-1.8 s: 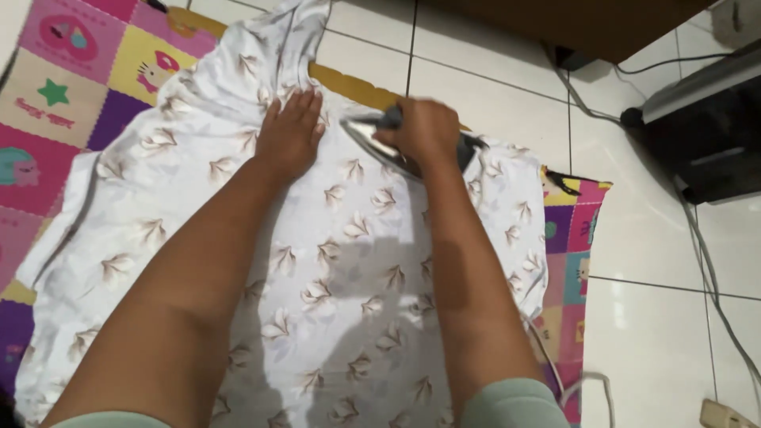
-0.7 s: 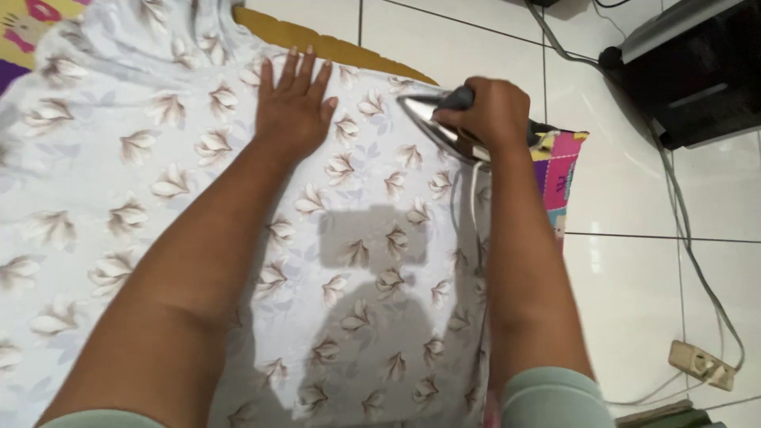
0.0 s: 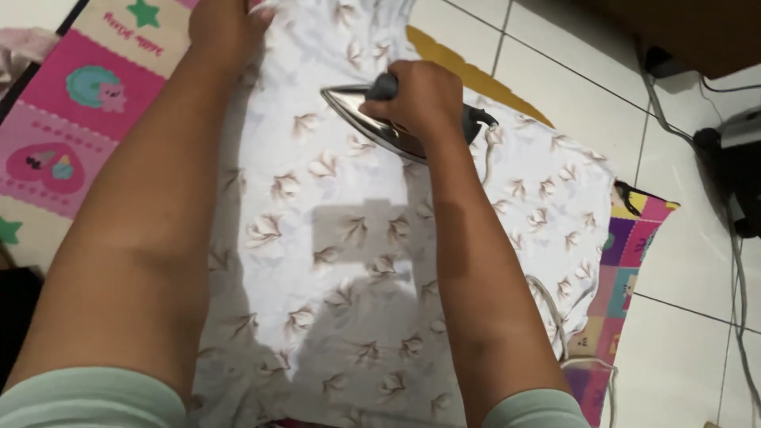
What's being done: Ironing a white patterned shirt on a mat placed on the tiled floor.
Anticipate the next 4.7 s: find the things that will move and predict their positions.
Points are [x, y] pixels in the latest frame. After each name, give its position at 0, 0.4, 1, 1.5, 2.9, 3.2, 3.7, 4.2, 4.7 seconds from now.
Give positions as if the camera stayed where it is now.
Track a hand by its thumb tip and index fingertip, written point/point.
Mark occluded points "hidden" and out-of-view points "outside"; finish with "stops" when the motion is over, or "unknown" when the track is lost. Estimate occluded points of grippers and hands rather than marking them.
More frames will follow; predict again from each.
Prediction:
grey and silver clothes iron: [392, 119] [320, 74] [283, 124] [468, 169] [511, 307] [548, 299] [567, 263] [565, 255] [548, 330]
left hand: [270, 25]/[249, 16] [230, 26]/[211, 29] [210, 23]/[199, 10] [329, 108]/[321, 61] [439, 274]/[445, 232] [448, 289]/[455, 251] stops
right hand: [365, 111]/[392, 89] [282, 34]/[323, 30] [240, 75]/[280, 77] [466, 142]/[483, 153] [527, 284]/[542, 290] [557, 272]/[574, 289] [577, 239]/[594, 256] [580, 228]/[597, 244] [560, 303]/[577, 319]

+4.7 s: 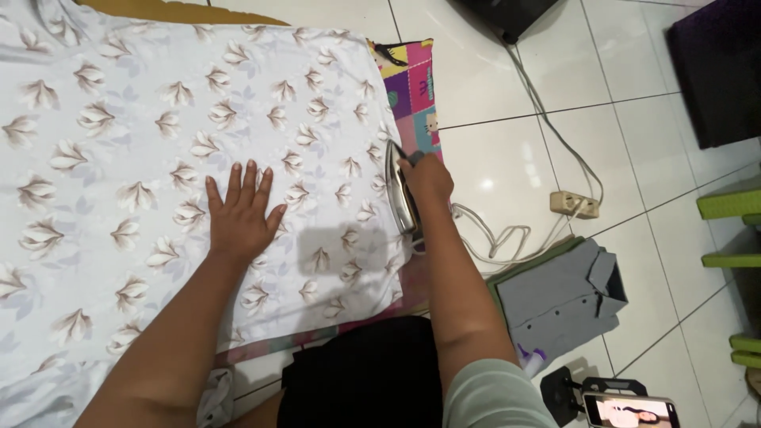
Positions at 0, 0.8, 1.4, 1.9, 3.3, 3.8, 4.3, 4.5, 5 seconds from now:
grey and silver clothes iron: [403, 190] [379, 213] [379, 208] [384, 247] [404, 229] [301, 328] [274, 328] [241, 326] [361, 313]
left hand: [283, 206]/[268, 170] [408, 323]/[405, 302] [402, 310]/[398, 295] [392, 335]/[399, 324] [282, 360]/[282, 321] [214, 410]/[210, 379] [180, 406]/[179, 382] [178, 407]/[178, 386] [258, 333]/[241, 302]
right hand: [399, 162]/[422, 167] [359, 214]/[376, 193] [361, 208]/[373, 190] [372, 252]/[379, 229] [399, 214]/[418, 207] [300, 334]/[306, 305] [257, 315]/[281, 290] [225, 309]/[243, 283] [355, 294]/[369, 275]

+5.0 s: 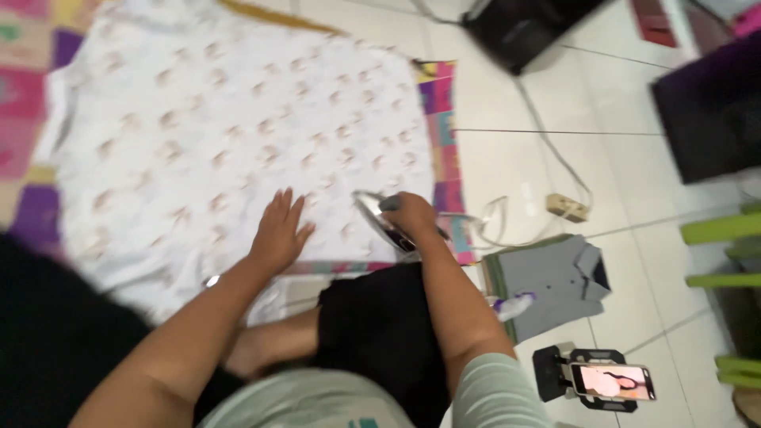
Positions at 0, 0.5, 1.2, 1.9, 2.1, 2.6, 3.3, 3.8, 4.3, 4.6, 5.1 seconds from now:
grey and silver clothes iron: [390, 221] [507, 165] [502, 178] stops
white floral-patterned shirt: [238, 143] [238, 143] [238, 143] [254, 142] [268, 134] [255, 140] [284, 92] [272, 86] [255, 104] [254, 106] [249, 142]
left hand: [309, 225]/[300, 198] [329, 225]/[320, 191] [328, 221]/[319, 187] [206, 229]/[174, 207] [145, 247]/[84, 236] [214, 306]/[208, 282] [93, 12]/outside [95, 118]/[69, 124] [62, 172]/[36, 170] [70, 193]/[41, 192] [65, 239]/[53, 234]
right hand: [383, 216]/[395, 206] [507, 172]/[517, 171] [501, 191]/[516, 189] [402, 240]/[417, 225] [413, 241]/[421, 234] [419, 242]/[413, 233] [432, 138]/[445, 127] [428, 168]/[442, 152] [429, 175]/[440, 162] [431, 188]/[441, 175] [426, 211]/[434, 198]

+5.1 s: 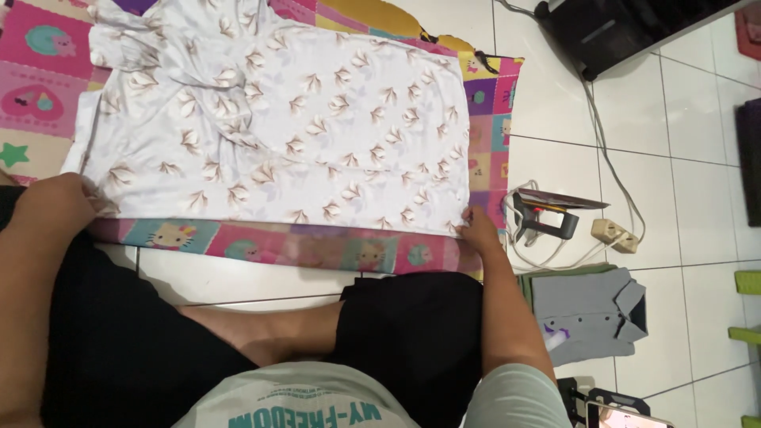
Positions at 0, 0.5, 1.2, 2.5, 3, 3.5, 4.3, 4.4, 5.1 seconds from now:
grey and silver clothes iron: [549, 213] [549, 213] [549, 213] [549, 213] [549, 213] [549, 213] [397, 195] [425, 201] [454, 192]
white floral-patterned shirt: [285, 131] [301, 125] [285, 108] [294, 125] [259, 137] [273, 112] stops
left hand: [98, 204]/[88, 198] [100, 197]/[89, 186] [267, 129]/[277, 118] [104, 202]/[73, 198] [73, 220]/[43, 221] [224, 209]/[220, 176] [325, 176]/[319, 146] [325, 176]/[319, 146] [331, 174]/[322, 141]
right hand: [457, 227]/[468, 214] [459, 218]/[470, 206] [423, 167]/[426, 152] [445, 218]/[455, 226] [459, 226]/[467, 226] [510, 217]/[530, 229] [386, 191]/[406, 180] [411, 192]/[432, 186] [446, 177]/[468, 179]

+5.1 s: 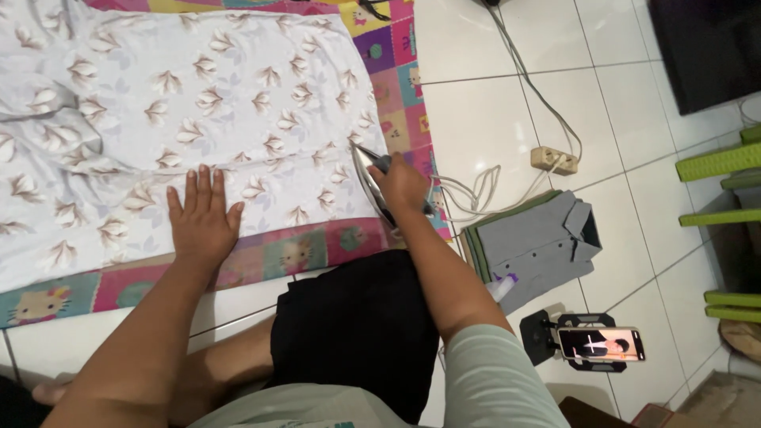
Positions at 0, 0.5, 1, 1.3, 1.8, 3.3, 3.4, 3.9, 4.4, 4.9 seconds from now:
grey and silver clothes iron: [380, 184] [377, 179] [377, 179] [387, 184] [392, 184] [359, 198] [350, 211] [264, 217] [196, 214] [276, 207]
left hand: [239, 206]/[217, 174] [324, 191]/[316, 158] [345, 189]/[338, 157] [344, 191]/[337, 159] [304, 210]/[290, 174] [292, 210]/[274, 178] [282, 209]/[265, 178] [178, 244]/[137, 215] [168, 243]/[124, 216] [162, 248]/[124, 218]
right hand: [368, 171]/[392, 167] [367, 163]/[390, 162] [372, 166]/[393, 163] [379, 170]/[402, 168] [377, 182]/[403, 175] [343, 197]/[361, 179] [334, 218]/[351, 198] [241, 220]/[263, 203] [169, 216]/[193, 195] [255, 202]/[279, 188]

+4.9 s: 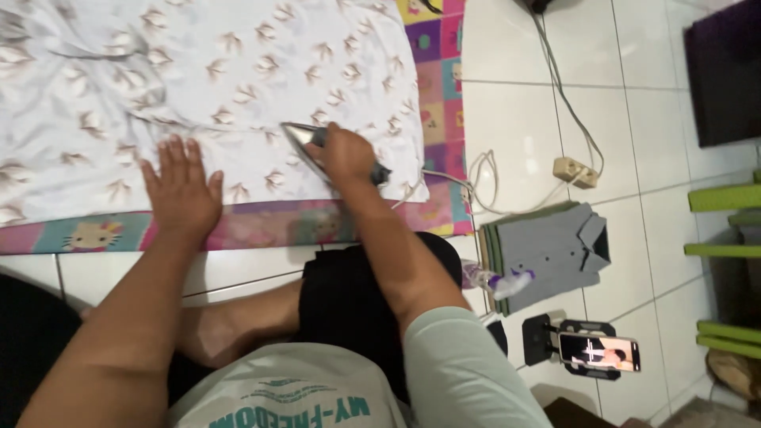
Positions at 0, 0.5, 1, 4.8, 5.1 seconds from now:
grey and silver clothes iron: [327, 155] [470, 163] [280, 175] [313, 203] [313, 203]
white floral-patterned shirt: [196, 95] [196, 95] [196, 95] [196, 95] [214, 91]
left hand: [220, 175]/[190, 140] [220, 172]/[190, 138] [167, 200]/[129, 166] unknown
right hand: [308, 147]/[331, 138] [442, 151]/[465, 147] [270, 177]/[289, 159] [430, 141]/[424, 151] [353, 168]/[359, 142]

